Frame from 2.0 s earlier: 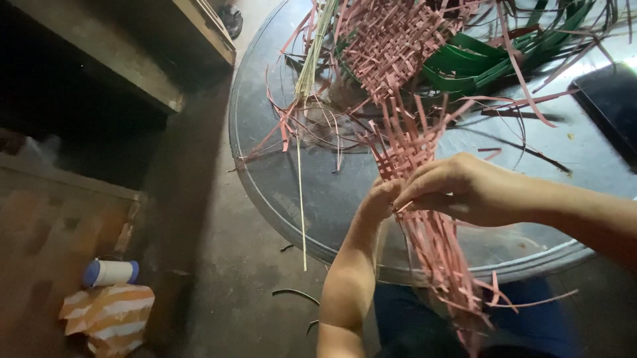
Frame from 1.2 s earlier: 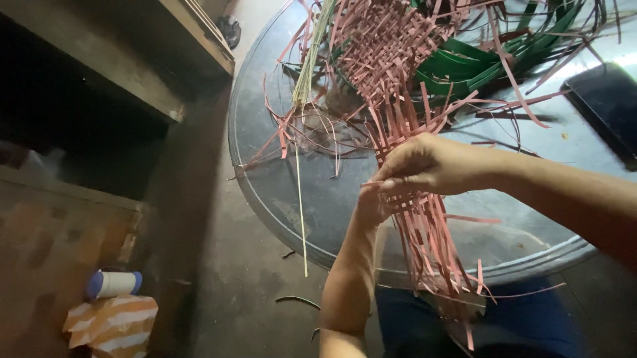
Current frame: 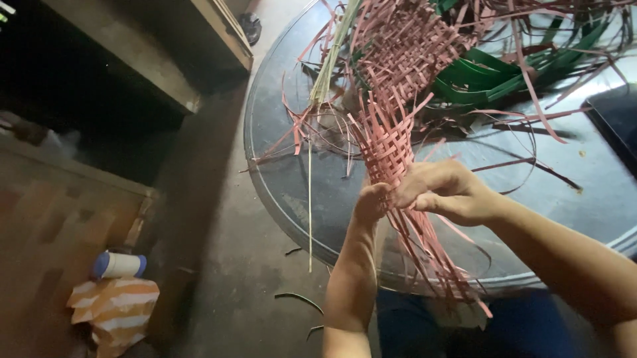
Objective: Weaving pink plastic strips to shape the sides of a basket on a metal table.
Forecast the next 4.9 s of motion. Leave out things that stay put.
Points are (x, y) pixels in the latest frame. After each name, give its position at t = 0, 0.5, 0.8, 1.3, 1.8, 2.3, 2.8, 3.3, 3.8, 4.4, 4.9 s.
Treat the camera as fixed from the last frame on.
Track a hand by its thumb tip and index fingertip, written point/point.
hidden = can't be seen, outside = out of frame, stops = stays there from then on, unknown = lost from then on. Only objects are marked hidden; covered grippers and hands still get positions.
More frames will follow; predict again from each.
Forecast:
left hand: (402, 181)/(395, 166) (399, 194)/(407, 164) (388, 190)/(388, 186) (386, 198)/(393, 178) (390, 200)/(409, 170) (398, 199)/(407, 166) (400, 199)/(413, 166) (404, 197)/(410, 166) (400, 201)/(413, 168) (395, 198)/(412, 170) (395, 195)/(396, 176)
right hand: (412, 206)/(397, 208) (434, 188)/(432, 190) (437, 189)/(436, 189) (433, 193)/(432, 193) (434, 198)/(430, 201) (431, 200)/(425, 201) (427, 195)/(432, 198) (431, 201)/(432, 201) (430, 196)/(432, 198) (496, 190)/(490, 198) (439, 202)/(448, 206)

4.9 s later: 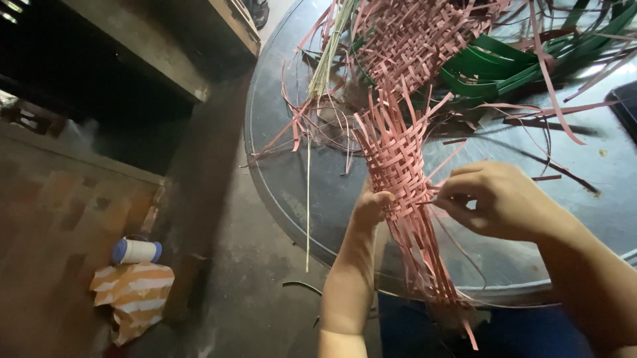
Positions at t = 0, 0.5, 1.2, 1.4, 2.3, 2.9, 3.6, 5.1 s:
partly woven pink strip basket: (402, 186) (398, 186) (395, 181) (402, 178) (408, 160) (410, 160) (415, 162) (406, 154)
left hand: (395, 192)/(397, 171) (396, 200)/(391, 169) (386, 193)/(400, 161) (387, 181)/(383, 137) (403, 178)/(397, 141) (403, 181)/(395, 144) (406, 182)/(403, 149) (402, 174)/(384, 134)
right hand: (434, 204)/(444, 208) (430, 196)/(426, 198) (424, 195)/(425, 192) (423, 191)/(425, 188) (436, 172)/(431, 168) (440, 172)/(442, 168) (441, 168)/(451, 163) (432, 161)/(441, 158)

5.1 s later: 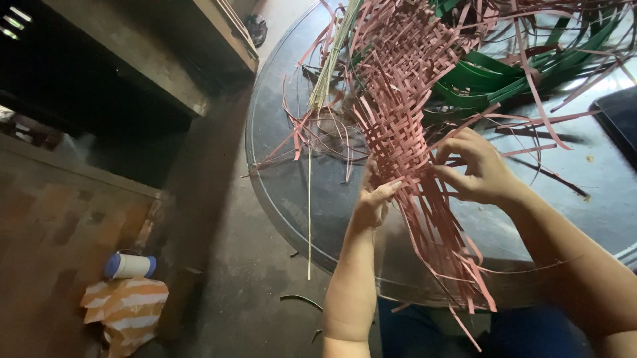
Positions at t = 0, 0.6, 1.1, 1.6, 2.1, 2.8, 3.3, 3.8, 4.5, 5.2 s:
partly woven pink strip basket: (404, 163) (393, 174) (391, 180) (394, 179) (404, 179) (415, 173) (410, 172) (418, 169) (411, 177) (413, 176)
left hand: (400, 183)/(383, 145) (392, 174)/(402, 151) (377, 185)/(401, 154) (383, 183)/(423, 165) (386, 170)/(413, 156) (409, 179)/(427, 173) (419, 193)/(434, 183) (409, 179)/(422, 153) (414, 184)/(416, 153) (413, 186)/(415, 155)
right hand: (430, 170)/(438, 167) (409, 195)/(409, 187) (448, 189)/(436, 183) (440, 184)/(436, 184) (425, 189)/(419, 190) (413, 208)/(406, 209) (398, 207)/(397, 208) (431, 197)/(425, 200) (435, 197)/(427, 198) (454, 197)/(433, 201)

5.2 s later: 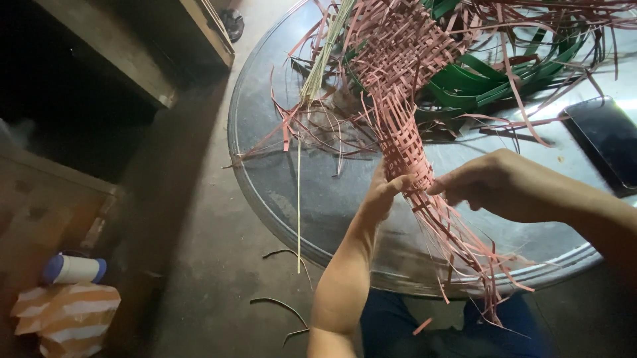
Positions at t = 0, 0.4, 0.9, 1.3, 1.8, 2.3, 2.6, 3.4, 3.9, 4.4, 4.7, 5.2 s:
left hand: (411, 178)/(409, 150) (406, 178)/(400, 148) (405, 180)/(396, 156) (418, 181)/(410, 152) (417, 182)/(406, 151) (418, 184)/(410, 155) (421, 188)/(415, 167) (421, 193)/(415, 161) (416, 185)/(410, 153) (397, 182)/(407, 153) (398, 181)/(405, 159) (404, 184)/(412, 172)
right hand: (454, 188)/(432, 192) (458, 181)/(448, 182) (445, 202)/(422, 214) (453, 190)/(452, 197) (472, 193)/(476, 203) (468, 182)/(477, 194) (449, 188)/(454, 198) (446, 198)/(440, 203) (439, 199)/(420, 196) (455, 194)/(444, 184) (452, 186)/(447, 194) (459, 182)/(446, 188)

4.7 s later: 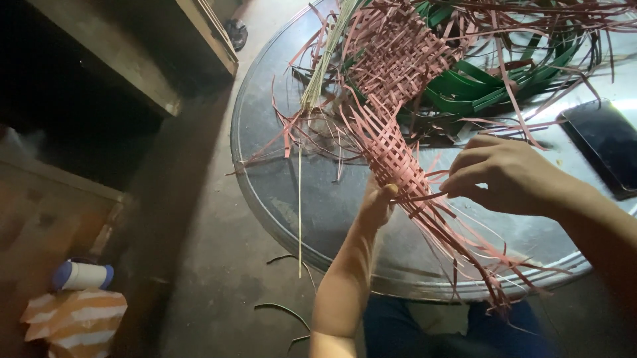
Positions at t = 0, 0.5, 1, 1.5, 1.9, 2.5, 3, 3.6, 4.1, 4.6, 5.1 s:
partly woven pink strip basket: (403, 174) (404, 172) (392, 164) (394, 163) (392, 163) (391, 164) (388, 164) (385, 165) (386, 165) (387, 165) (381, 166)
left hand: (396, 186)/(404, 165) (402, 189)/(410, 177) (404, 187)/(396, 175) (411, 188)/(399, 173) (411, 181)/(401, 164) (400, 175)/(392, 153) (389, 170)/(387, 173) (388, 169)/(381, 174) (399, 170)/(382, 163) (398, 171)/(373, 157) (380, 168)/(383, 168)
right hand: (448, 191)/(444, 198) (455, 186)/(442, 192) (413, 216)/(403, 204) (409, 199)/(406, 204) (392, 233)/(393, 234) (422, 215)/(419, 217) (427, 180)/(428, 181) (424, 182)/(424, 181) (422, 181)/(425, 171) (428, 179)/(427, 160) (419, 191)/(428, 174)

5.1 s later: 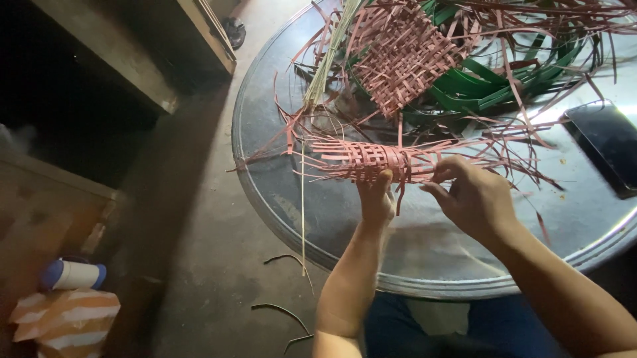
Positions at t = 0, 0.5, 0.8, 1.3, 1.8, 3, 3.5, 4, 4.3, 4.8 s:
left hand: (387, 164)/(391, 164) (393, 171)/(384, 164) (376, 171)/(368, 147) (388, 177)/(367, 150) (388, 171)/(364, 151) (387, 156)/(382, 150) (388, 153)/(377, 144) (393, 155)/(379, 146) (393, 152)/(377, 144) (386, 159)/(378, 153)
right hand: (427, 187)/(437, 171) (435, 177)/(428, 181) (444, 209)/(442, 209) (448, 199)/(449, 179) (422, 204)/(425, 196) (419, 157)/(417, 154) (418, 155)/(413, 157) (416, 160)/(416, 161) (414, 161)/(413, 165) (426, 156)/(424, 150)

